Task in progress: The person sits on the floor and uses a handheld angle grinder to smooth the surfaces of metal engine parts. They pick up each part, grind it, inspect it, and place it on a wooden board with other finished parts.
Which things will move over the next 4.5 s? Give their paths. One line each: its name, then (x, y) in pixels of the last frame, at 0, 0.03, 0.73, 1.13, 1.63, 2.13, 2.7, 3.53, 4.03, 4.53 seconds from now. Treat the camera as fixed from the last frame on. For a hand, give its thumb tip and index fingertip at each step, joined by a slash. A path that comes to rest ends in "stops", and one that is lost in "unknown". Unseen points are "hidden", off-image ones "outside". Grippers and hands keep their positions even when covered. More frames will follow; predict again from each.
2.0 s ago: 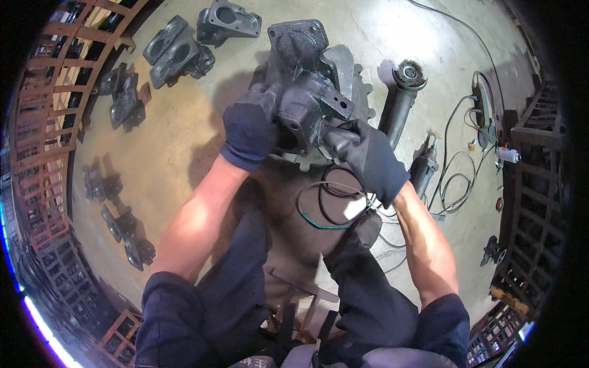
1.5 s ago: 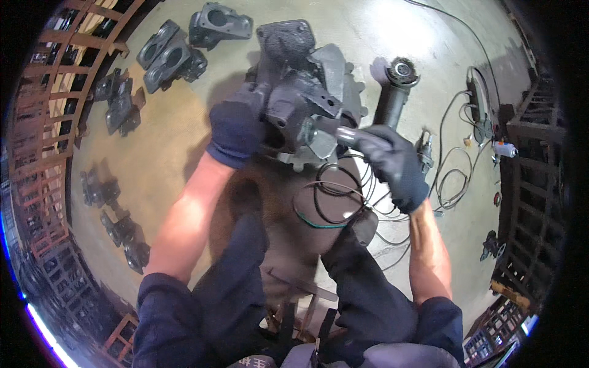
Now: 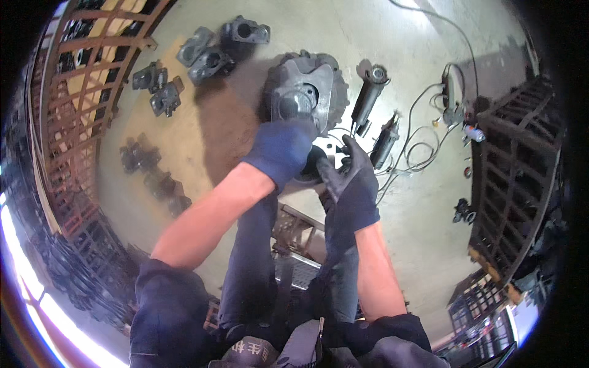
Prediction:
dark cast metal flanged housing: (302, 133) (293, 138) (178, 223) (98, 231) (49, 291) (89, 337) (120, 345) (158, 359) (163, 356) (171, 362)
left hand: (307, 145)/(301, 136) (306, 152)/(298, 143) (160, 229)/(170, 217) (110, 220)/(105, 210) (59, 277)/(52, 264) (83, 324)/(80, 316) (124, 359)/(129, 354) (166, 367)/(166, 366) (175, 359)/(173, 359) (180, 363)/(180, 361)
right hand: (322, 163)/(342, 137) (319, 169)/(343, 137) (178, 226)/(193, 200) (63, 237)/(77, 219) (48, 319)/(41, 307) (93, 355)/(87, 350) (120, 337)/(119, 334) (148, 352)/(156, 351) (151, 356)/(155, 352) (157, 361)/(159, 360)

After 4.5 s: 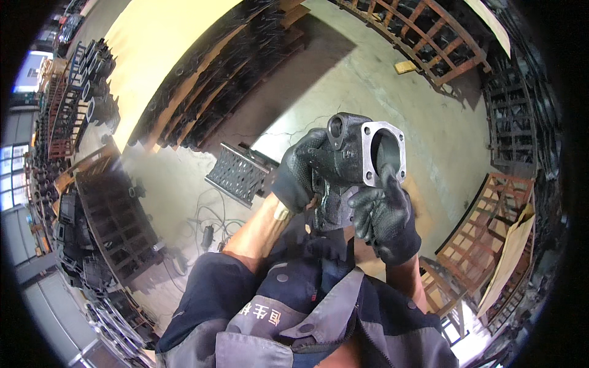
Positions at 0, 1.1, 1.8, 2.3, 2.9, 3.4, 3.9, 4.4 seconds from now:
dark cast metal flanged housing: (352, 161) (299, 87) (263, 38) (201, 30) (167, 21) (154, 25) (147, 27) (158, 45)
left hand: (332, 150)/(341, 137) (285, 79)/(286, 83) (275, 19)/(271, 11) (194, 11)/outside (116, 46)/(118, 44) (106, 55)/(116, 53) (95, 61)/(100, 61) (86, 65)/(86, 69)
right hand: (391, 167)/(357, 203) (357, 126)/(337, 137) (314, 83)/(312, 79) (261, 61)/(259, 58) (199, 44)/(199, 41) (177, 42)/(176, 41) (177, 45)/(176, 42) (160, 51)/(156, 47)

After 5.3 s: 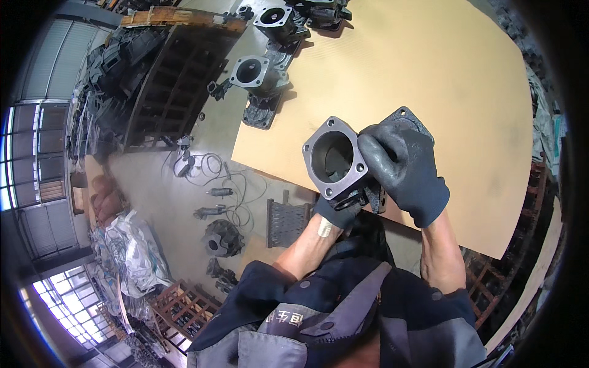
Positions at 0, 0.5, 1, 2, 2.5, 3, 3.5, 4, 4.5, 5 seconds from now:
dark cast metal flanged housing: (352, 159) (357, 160) (350, 146) (339, 75) (326, 57) (318, 57) (310, 53) stops
left hand: (355, 152)/(368, 146) (328, 149)/(351, 145) (303, 128)/(322, 124) (303, 122)/(295, 112) (225, 116)/(222, 109) (239, 46)/(256, 52) (262, 50)/(273, 51) (266, 61)/(277, 55) (265, 68)/(273, 53) (265, 67)/(272, 53)
right hand: (370, 150)/(368, 142) (379, 158)/(373, 148) (398, 156)/(386, 142) (355, 67)/(365, 71) (337, 47)/(347, 51) (329, 48)/(339, 52) (322, 43)/(333, 51) stops

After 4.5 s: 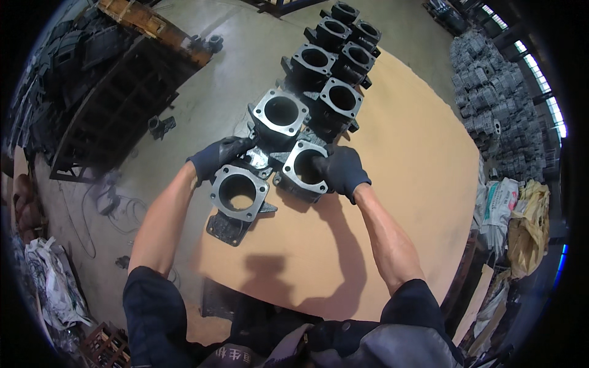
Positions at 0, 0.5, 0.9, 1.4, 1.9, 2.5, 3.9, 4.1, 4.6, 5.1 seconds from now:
dark cast metal flanged housing: hidden hidden hidden hidden hidden hidden (244, 364) (244, 364) (249, 348) (244, 352)
left hand: (241, 161)/(254, 142) (242, 161)/(254, 143) (240, 157)/(252, 145) (240, 151)/(249, 145) (242, 152)/(249, 144) (211, 135)/(210, 122) outside outside (248, 344)/(251, 348) (240, 355)/(244, 354)
right hand: (315, 159)/(326, 160) (314, 157)/(324, 158) (314, 156)/(322, 157) (325, 171)/(322, 170) (326, 169)/(317, 173) (353, 208)/(350, 204) (253, 324)/(255, 320) (228, 324)/(234, 321) (202, 275)/(204, 271) (198, 307)/(204, 302)

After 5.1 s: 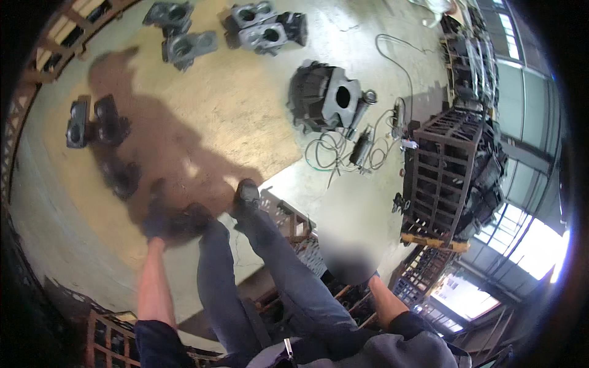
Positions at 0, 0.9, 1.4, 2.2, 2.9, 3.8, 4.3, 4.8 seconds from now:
dark cast metal flanged housing: (173, 219) (357, 110) (365, 105) (345, 112) (361, 103) stops
angle grinder with wire brush: (361, 110) (361, 110) (361, 110) (361, 110) (361, 110) (367, 119) (392, 130) (440, 152)
left hand: (169, 212)/(164, 214) (350, 90)/(343, 101) (358, 90)/(357, 94) (352, 93)/(347, 89) (354, 92)/(356, 85) (244, 207)/(239, 206) (251, 184)/(243, 179) (432, 166)/(417, 145)
right hand: (345, 255)/(343, 261) (378, 180)/(374, 182) (372, 117)/(359, 117) (353, 116)/(345, 110) (360, 116)/(350, 114) (363, 119)/(359, 119) (393, 125)/(386, 122) (428, 155)/(423, 147)

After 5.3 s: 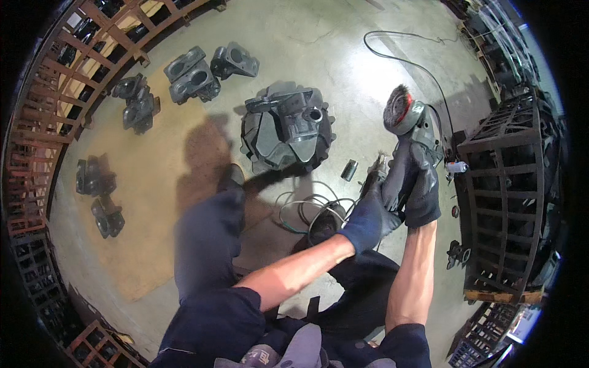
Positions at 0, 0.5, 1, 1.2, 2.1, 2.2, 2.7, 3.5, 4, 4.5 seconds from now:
angle grinder with wire brush: (407, 152) (376, 149) (371, 146) (369, 146) (352, 141) (349, 141) (348, 139) (344, 138) (345, 142) (347, 136)
left hand: (403, 214)/(387, 179) (396, 205)/(393, 185) (399, 212)/(390, 185) (399, 212)/(393, 184) (388, 204)/(388, 187) (386, 202)/(385, 186) (387, 199)/(383, 179) (386, 194)/(382, 178) (388, 201)/(384, 180) (391, 196)/(386, 178)
right hand: (421, 148)/(403, 149) (368, 150)/(380, 148) (362, 151)/(376, 138) (359, 149)/(378, 141) (348, 155)/(359, 141) (347, 156)/(357, 140) (345, 153)/(355, 137) (344, 154)/(354, 136) (344, 156)/(353, 138) (345, 150)/(355, 133)

